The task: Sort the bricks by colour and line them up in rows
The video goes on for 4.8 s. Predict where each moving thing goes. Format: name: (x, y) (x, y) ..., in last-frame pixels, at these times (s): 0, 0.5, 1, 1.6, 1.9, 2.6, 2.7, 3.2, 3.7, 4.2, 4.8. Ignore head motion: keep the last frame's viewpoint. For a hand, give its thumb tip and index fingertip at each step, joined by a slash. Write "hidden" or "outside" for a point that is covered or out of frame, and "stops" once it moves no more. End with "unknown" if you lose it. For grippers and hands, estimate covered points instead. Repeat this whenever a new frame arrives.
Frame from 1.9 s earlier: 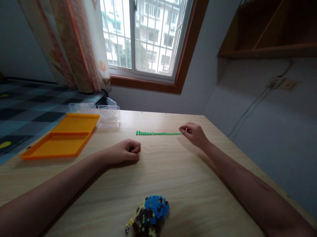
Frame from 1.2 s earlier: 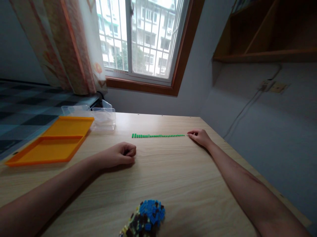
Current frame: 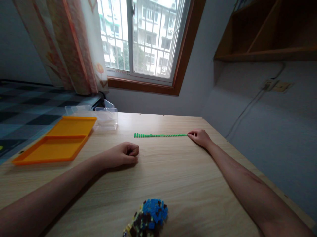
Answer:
oblong brown brick: hidden hidden hidden hidden hidden hidden hidden outside hidden hidden (137, 177)
oblong brown brick: hidden hidden hidden hidden hidden hidden hidden hidden hidden (133, 230) (146, 182)
left hand: (139, 162)/(129, 157) (139, 161)/(129, 157) (141, 159)/(131, 157) (145, 169)/(136, 168) (137, 189)/(135, 187) outside/(139, 228) outside/(140, 230) outside/(140, 233) (134, 181)/(135, 182) (133, 178)/(137, 177) (132, 175)/(139, 177)
right hand: (189, 135)/(188, 135) (188, 135)/(188, 135) (195, 129)/(193, 132) (169, 152)/(173, 161) (159, 153)/(163, 162) (170, 153)/(171, 157) (170, 153)/(171, 157) (170, 153)/(171, 157) (158, 175)/(158, 179) (140, 228)/(132, 229) (148, 184)/(145, 185)

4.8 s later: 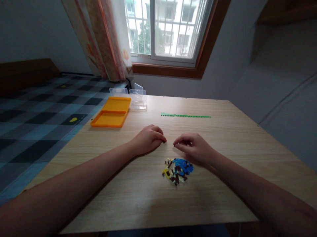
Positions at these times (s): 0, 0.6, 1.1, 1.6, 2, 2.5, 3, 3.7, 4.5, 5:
small brown brick: hidden hidden hidden hidden hidden (167, 166) (175, 153) (175, 151) (175, 150) (174, 149)
left hand: (162, 141)/(167, 143) (166, 144)/(171, 145) (168, 160)/(170, 162) (167, 162)/(165, 159) (162, 155)/(164, 155) (164, 147)/(163, 146) (170, 158)/(167, 153) (167, 160)/(164, 156) (168, 158)/(163, 153) (173, 154)/(163, 150)
right hand: (175, 146)/(173, 147) (176, 146)/(174, 147) (180, 149)/(177, 152) (171, 166)/(170, 166) (170, 164)/(169, 167) (172, 166)/(170, 166) (179, 152)/(177, 154) (180, 161)/(175, 163) (180, 152)/(177, 154) (179, 170)/(175, 173)

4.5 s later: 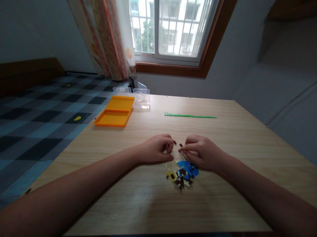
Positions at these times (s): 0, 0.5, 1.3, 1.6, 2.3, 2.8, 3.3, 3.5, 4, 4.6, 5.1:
long brown brick: hidden (178, 170) (186, 148) stops
square brown brick: hidden hidden hidden hidden hidden hidden (174, 183) (174, 182) (192, 146) (186, 139) (186, 139)
left hand: (172, 159)/(167, 154) (177, 155)/(167, 151) (163, 181)/(168, 162) (163, 163)/(160, 153) (174, 162)/(165, 152) (170, 177)/(167, 158) (172, 175)/(167, 156) (171, 173)/(167, 156) (178, 171)/(169, 156) (179, 174)/(183, 155) (181, 182)/(192, 165)
right hand: (185, 153)/(181, 155) (185, 173)/(180, 175) (172, 177)/(172, 178) (173, 177)/(173, 177) (185, 148)/(183, 149) (177, 188)/(177, 184) (176, 182)/(178, 185) (175, 181)/(177, 184) (193, 145)/(193, 148) (194, 137)/(195, 141) (201, 164)/(193, 165)

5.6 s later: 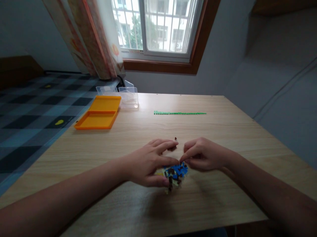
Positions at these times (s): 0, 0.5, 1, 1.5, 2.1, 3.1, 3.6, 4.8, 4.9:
left hand: (169, 188)/(181, 164) (172, 186)/(183, 164) (171, 167)/(175, 157) (164, 147)/(169, 138) (169, 175)/(179, 165) (170, 176)/(180, 162) (170, 176)/(180, 162) (170, 184)/(177, 171) (169, 183)/(176, 171)
right hand: (190, 162)/(181, 166) (194, 161)/(186, 164) (195, 168)/(185, 172) (191, 155)/(184, 157) (191, 164)/(181, 166) (195, 165)/(186, 169) (190, 159)/(183, 160) (193, 172)/(184, 176) (193, 171)/(183, 175)

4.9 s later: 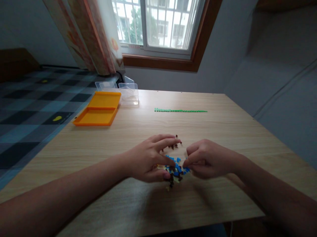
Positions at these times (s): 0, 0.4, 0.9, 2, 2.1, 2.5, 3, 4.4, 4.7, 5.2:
left hand: (171, 180)/(177, 168) (170, 182)/(176, 167) (172, 184)/(179, 169) (171, 184)/(178, 165) (171, 182)/(177, 165) (171, 179)/(177, 162) (171, 173)/(175, 159) (168, 163)/(176, 150) stops
right hand: (194, 168)/(184, 172) (189, 158)/(183, 160) (190, 170)/(183, 175) (196, 168)/(189, 174) (195, 169)/(188, 174) (184, 173)/(181, 174) (183, 169)/(180, 171) (187, 175)/(181, 178) (188, 164)/(183, 167) (187, 162)/(181, 163)

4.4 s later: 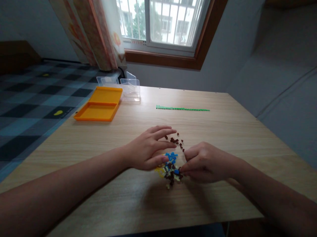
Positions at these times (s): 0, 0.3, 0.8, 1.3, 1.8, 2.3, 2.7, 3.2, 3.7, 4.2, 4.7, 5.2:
left hand: (169, 161)/(177, 148) (169, 161)/(177, 149) (169, 161)/(177, 148) (167, 152)/(173, 146) (158, 158)/(171, 164) (157, 155)/(167, 161) (162, 159)/(179, 161) (155, 141)/(168, 141) (159, 150)/(168, 152) (162, 158)/(175, 158) (159, 154)/(170, 157) (159, 156)/(168, 159)
right hand: (188, 174)/(181, 176) (189, 163)/(184, 165) (188, 160)/(182, 161) (188, 156)/(186, 159) (184, 171)/(176, 171) (182, 165)/(177, 166) (186, 164)/(180, 166) (186, 155)/(180, 156) (180, 155)/(173, 154) (187, 166)/(179, 168) (185, 165)/(177, 167) (182, 161)/(175, 161)

